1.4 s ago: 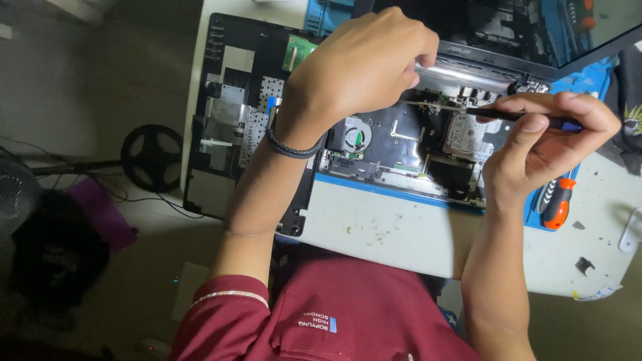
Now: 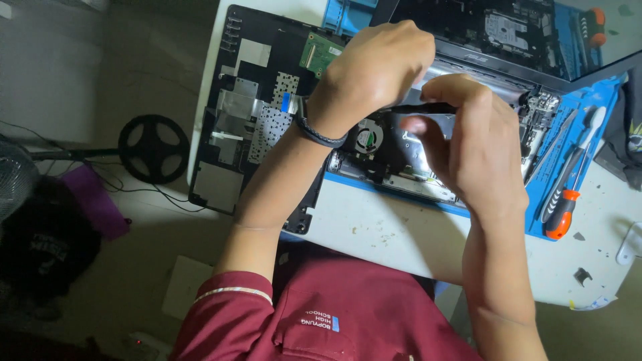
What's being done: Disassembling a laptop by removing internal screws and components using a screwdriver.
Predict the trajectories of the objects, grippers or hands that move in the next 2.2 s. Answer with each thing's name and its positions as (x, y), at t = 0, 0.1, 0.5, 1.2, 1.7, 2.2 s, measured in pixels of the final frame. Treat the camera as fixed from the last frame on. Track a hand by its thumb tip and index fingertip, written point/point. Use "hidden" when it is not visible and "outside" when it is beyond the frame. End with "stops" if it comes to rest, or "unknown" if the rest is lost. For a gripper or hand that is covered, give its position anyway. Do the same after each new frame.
slim black precision screwdriver: (416, 108) (435, 101) (399, 107) (449, 71) (443, 65) (418, 76)
left hand: (383, 77)/(395, 76) (383, 76)/(409, 79) (376, 79)/(381, 76) (386, 89)/(392, 100) (403, 105)/(419, 111) (448, 176)/(457, 177)
right hand: (412, 124)/(439, 89) (412, 95)/(429, 88) (413, 104)/(407, 97) (428, 74)/(464, 49) (447, 74)/(450, 17) (436, 69)/(438, 44)

